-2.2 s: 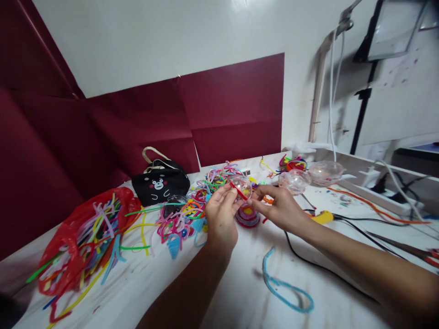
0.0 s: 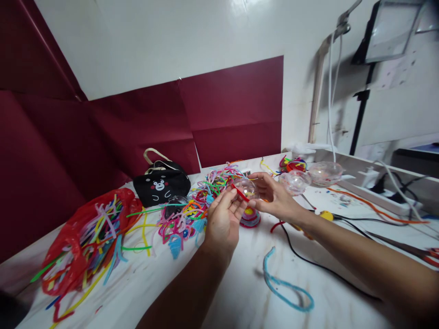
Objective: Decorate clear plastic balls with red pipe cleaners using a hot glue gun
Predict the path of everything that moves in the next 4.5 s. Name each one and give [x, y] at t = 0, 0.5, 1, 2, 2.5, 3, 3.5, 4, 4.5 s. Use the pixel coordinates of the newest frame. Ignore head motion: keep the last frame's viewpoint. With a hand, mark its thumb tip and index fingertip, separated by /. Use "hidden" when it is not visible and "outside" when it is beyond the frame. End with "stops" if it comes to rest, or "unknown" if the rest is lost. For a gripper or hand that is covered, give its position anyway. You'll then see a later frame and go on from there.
clear plastic ball: [245, 190] [247, 188] [249, 186] [233, 182] [234, 181] [241, 182] stops
red pipe cleaner: [244, 196] [244, 193] [244, 190] [257, 192] [256, 192] [264, 195] [262, 193] [265, 183] [260, 195]
yellow hot glue gun: [321, 218] [321, 218] [321, 218] [321, 218] [321, 218] [305, 223] [310, 214] [329, 172] [328, 181]
left hand: [236, 189]/[231, 186] [234, 188]/[236, 188] [257, 192]/[252, 196] [234, 183]/[229, 187] [234, 183]/[228, 186] [240, 185]/[233, 189] [238, 186]/[233, 189] [236, 184]/[230, 188] [239, 185]/[234, 187]
right hand: [246, 204]/[247, 182] [246, 201]/[252, 179] [246, 198]/[254, 178] [300, 209]/[301, 215] [342, 239]/[323, 235] [312, 222]/[294, 217] [314, 219]/[297, 210] [336, 187]/[324, 171] [307, 204]/[296, 190]

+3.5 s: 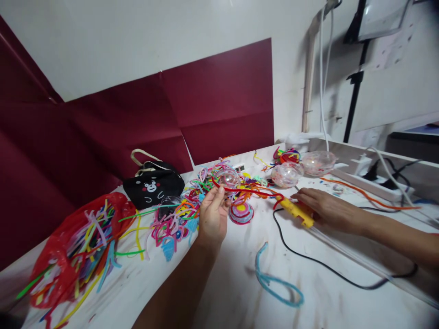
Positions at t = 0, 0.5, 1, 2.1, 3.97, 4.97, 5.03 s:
clear plastic ball: [228, 180] [225, 180] [227, 179] [239, 180] stops
red pipe cleaner: [251, 191] [253, 180] [248, 194] [261, 209] [242, 201] stops
yellow hot glue gun: [298, 211] [314, 168] [306, 183] [302, 214] hidden hidden hidden
left hand: [226, 186]/[221, 189] [223, 184]/[218, 188] [226, 184]/[221, 187] [232, 191]/[225, 193] [235, 193]/[231, 193] stops
right hand: [306, 211]/[289, 204] [326, 179]/[313, 163] [295, 201]/[284, 187] [317, 231]/[287, 205] unknown

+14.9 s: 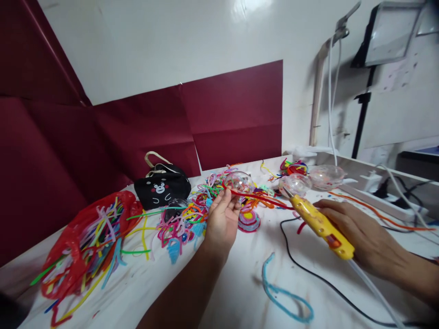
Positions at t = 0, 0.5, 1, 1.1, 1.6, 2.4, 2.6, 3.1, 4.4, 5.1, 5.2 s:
clear plastic ball: [239, 184] [221, 180] [227, 182] [229, 182] [238, 185] [242, 187] [243, 187] [246, 189] [264, 198] [284, 212] [284, 213]
red pipe cleaner: [261, 198] [247, 188] [252, 194] [253, 194] [249, 197] [250, 199] [250, 199] [252, 200] [268, 212] [287, 228] [288, 229]
yellow hot glue gun: [321, 225] [314, 232] [303, 245] [299, 239] stops
left hand: [232, 188]/[228, 190] [216, 184]/[212, 186] [225, 185]/[220, 187] [228, 185]/[223, 189] [237, 188]/[235, 194] [242, 190]/[239, 195] [243, 192]/[240, 196] [247, 194]/[242, 198] [265, 206]/[257, 206] [282, 219]/[273, 215] [281, 219]/[273, 216]
right hand: [329, 228]/[310, 216] [328, 231]/[309, 227] [310, 235]/[304, 242] [307, 226]/[298, 228] [252, 202]/[258, 199] [250, 202]/[262, 206] [250, 203]/[262, 206] [254, 203]/[264, 206] [277, 215]/[272, 186] [298, 232]/[281, 196] [298, 233]/[282, 197]

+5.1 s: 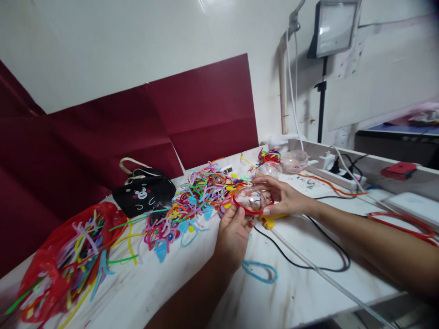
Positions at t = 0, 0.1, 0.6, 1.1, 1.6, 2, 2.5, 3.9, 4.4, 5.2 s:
clear plastic ball: [251, 199] [251, 201] [250, 202] [246, 204] [244, 203] [240, 199] [230, 193] [241, 200] [243, 202] [243, 203]
red pipe cleaner: [254, 213] [255, 214] [248, 214] [246, 215] [243, 214] [248, 209] [248, 202] [267, 202] [264, 200] [260, 199]
left hand: [247, 206]/[242, 204] [246, 206]/[243, 205] [261, 215]/[252, 212] [260, 217]/[249, 214] [257, 216]/[247, 214] [248, 210]/[239, 208] [240, 204]/[229, 203] [251, 215]/[245, 212] [254, 216]/[247, 214] [249, 219]/[247, 218]
right hand: [262, 215]/[250, 186] [262, 215]/[251, 186] [259, 217]/[250, 190] [256, 219]/[249, 191] [254, 218]/[250, 192] [254, 212]/[251, 191] [249, 204]/[254, 220] [255, 210]/[255, 211] [257, 211]/[254, 203] [257, 210]/[250, 204]

